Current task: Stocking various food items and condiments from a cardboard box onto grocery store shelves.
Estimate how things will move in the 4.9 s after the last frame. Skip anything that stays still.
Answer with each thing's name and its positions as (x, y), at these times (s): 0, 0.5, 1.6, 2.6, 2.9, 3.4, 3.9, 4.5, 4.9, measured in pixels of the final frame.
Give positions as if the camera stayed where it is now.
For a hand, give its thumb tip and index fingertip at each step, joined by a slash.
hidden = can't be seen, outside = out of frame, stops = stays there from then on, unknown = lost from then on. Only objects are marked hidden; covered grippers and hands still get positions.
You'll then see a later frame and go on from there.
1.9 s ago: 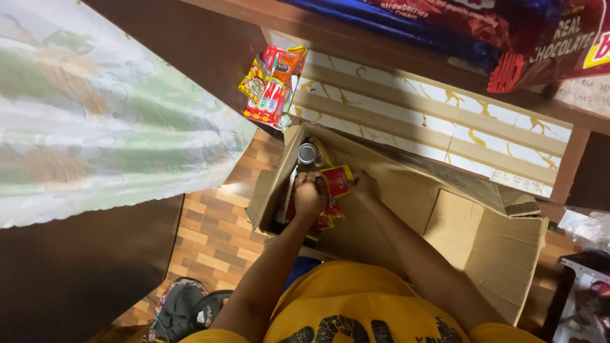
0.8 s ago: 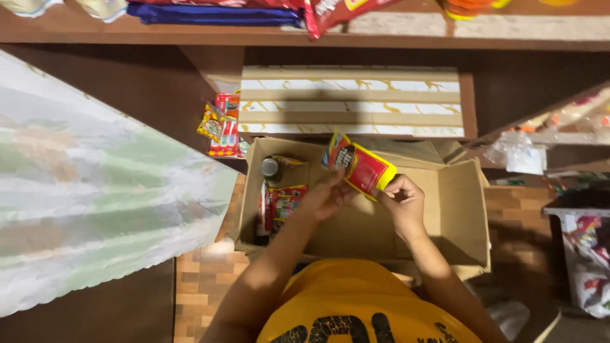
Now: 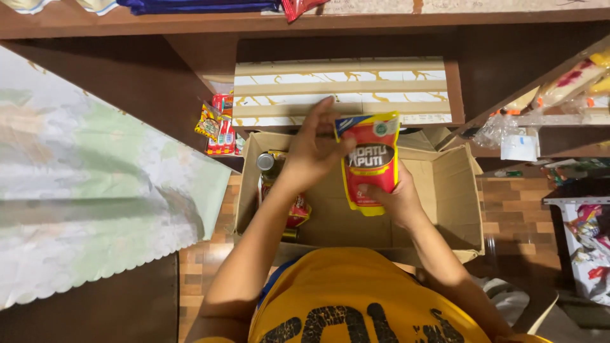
red and yellow Datu Puti pouch: (370, 162) (367, 173) (399, 160) (390, 171) (388, 163) (418, 123) hidden hidden hidden
left hand: (354, 145)/(335, 105) (377, 124)/(366, 113) (392, 205)/(389, 164) (362, 161)/(365, 155) (385, 202)/(379, 163) (412, 177)/(403, 126) unknown
right hand: (361, 189)/(368, 159) (361, 195)/(366, 164) (427, 167)/(411, 153) (420, 162)/(404, 150) (408, 166)/(412, 137) (419, 172)/(449, 114) unknown

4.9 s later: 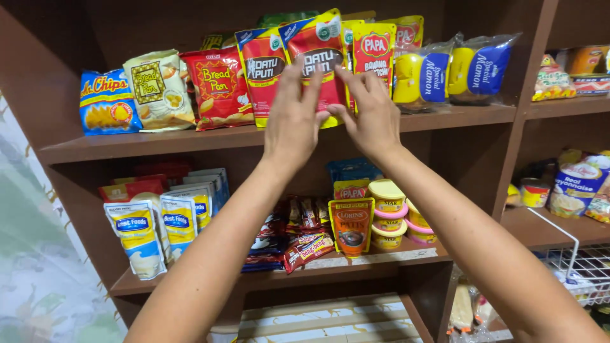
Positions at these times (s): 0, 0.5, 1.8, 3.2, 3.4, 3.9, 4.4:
left hand: (328, 115)/(304, 62) (328, 114)/(320, 68) (321, 131)/(312, 89) (289, 296)/(294, 284) outside outside outside
right hand: (332, 109)/(346, 61) (327, 115)/(330, 71) (325, 124)/(325, 84) (343, 323)/(334, 314) outside outside outside

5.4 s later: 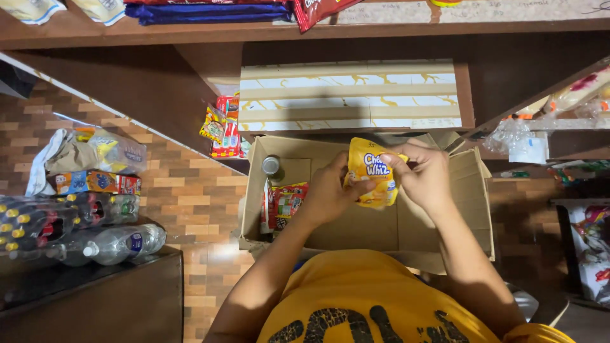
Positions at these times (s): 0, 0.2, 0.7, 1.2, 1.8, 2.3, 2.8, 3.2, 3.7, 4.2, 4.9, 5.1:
yellow Cheez Whiz pouch: (373, 173) (371, 173) (370, 170) (377, 169) (380, 169) (371, 159) (409, 107) outside outside outside outside outside
left hand: (373, 182)/(361, 163) (370, 158)/(362, 147) (352, 145)/(351, 155) (354, 146)/(352, 133) (379, 182)/(374, 156) (343, 135)/(348, 130) (379, 138)/(373, 108) (377, 22)/outside (347, 34)/outside (364, 45)/outside (363, 60)/outside (364, 61)/outside
right hand: (384, 156)/(385, 150) (379, 154)/(377, 147) (388, 154)/(387, 169) (402, 149)/(390, 166) (400, 148)/(387, 153) (383, 171)/(387, 159) (404, 143)/(406, 116) (411, 20)/outside outside outside (397, 8)/outside (397, 10)/outside

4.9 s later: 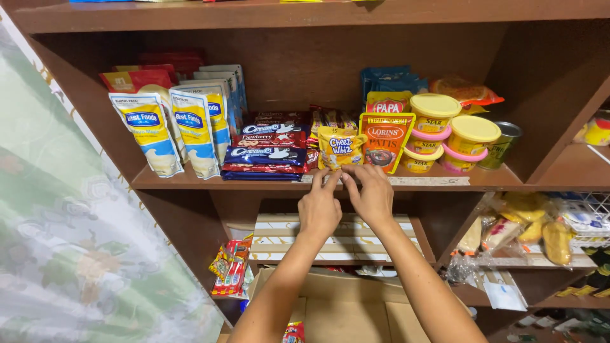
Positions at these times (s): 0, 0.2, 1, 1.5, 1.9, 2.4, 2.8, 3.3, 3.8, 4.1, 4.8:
left hand: (332, 201)/(338, 171) (333, 202)/(337, 171) (334, 197)/(336, 163) (333, 198)/(337, 165) (334, 194)/(334, 163) (321, 170)/(326, 149) (310, 154)/(311, 145) (308, 149)/(311, 140) (332, 187)/(336, 175) (338, 185)/(339, 176) (341, 186)/(348, 170)
right hand: (345, 175)/(346, 167) (345, 176)/(347, 168) (348, 173)/(349, 160) (346, 174)/(347, 161) (349, 178)/(351, 165) (346, 183)/(347, 172) (346, 181)/(344, 172) (344, 182)/(345, 167) (344, 184)/(344, 171) (344, 185)/(344, 170) (379, 182)/(379, 172)

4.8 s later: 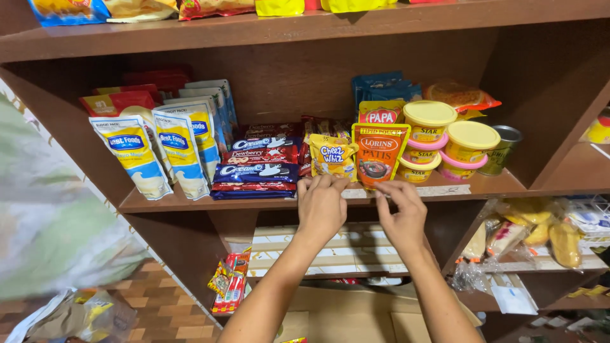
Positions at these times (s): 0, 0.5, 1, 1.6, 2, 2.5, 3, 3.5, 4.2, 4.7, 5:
yellow Cheez Whiz pouch: (333, 158) (331, 157) (332, 159) (333, 160) (334, 160) (316, 166) stops
white and red Silver Swan soy sauce pouch: hidden hidden hidden hidden hidden hidden (264, 342) outside (294, 340) (305, 330) (315, 309)
orange Lorins Patis pouch: (379, 153) (377, 152) (377, 151) (379, 150) (378, 149) (363, 167) stops
red and yellow condiment sachets: outside outside outside outside outside outside outside outside (304, 317) (291, 314) (291, 314)
left hand: (339, 198)/(345, 180) (346, 197)/(351, 178) (346, 197)/(349, 178) (350, 197)/(349, 174) (353, 192)/(350, 171) (320, 231)/(321, 216) outside outside outside (303, 326)/(312, 324) (319, 310)/(325, 306)
right hand: (378, 192)/(377, 182) (372, 184)/(379, 178) (367, 191)/(372, 181) (364, 196)/(368, 173) (364, 192)/(367, 169) (362, 218)/(359, 203) (312, 335)/(302, 322) outside (305, 339)/(308, 323) outside/(306, 341) (341, 291)/(339, 286)

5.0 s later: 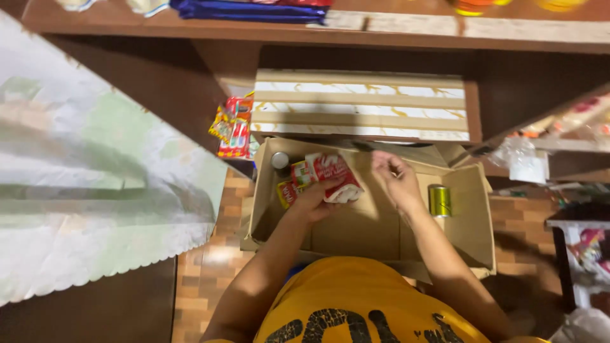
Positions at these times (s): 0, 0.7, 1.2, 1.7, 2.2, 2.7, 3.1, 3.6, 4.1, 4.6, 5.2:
white and red Silver Swan soy sauce pouch: (334, 177) (388, 160) (397, 164) (407, 157) (415, 160) (414, 171) (450, 138) outside hidden hidden hidden
left hand: (339, 179)/(345, 175) (389, 173)/(378, 149) (411, 217)/(388, 142) (401, 213)/(387, 135) (406, 207)/(413, 182) (400, 205)/(395, 142) (442, 178)/(451, 98) unknown
right hand: (373, 166)/(369, 160) (417, 156)/(396, 146) (422, 155)/(402, 149) (409, 180)/(424, 140) (419, 166)/(409, 153) (439, 167)/(419, 156) (448, 167)/(467, 129) outside unknown

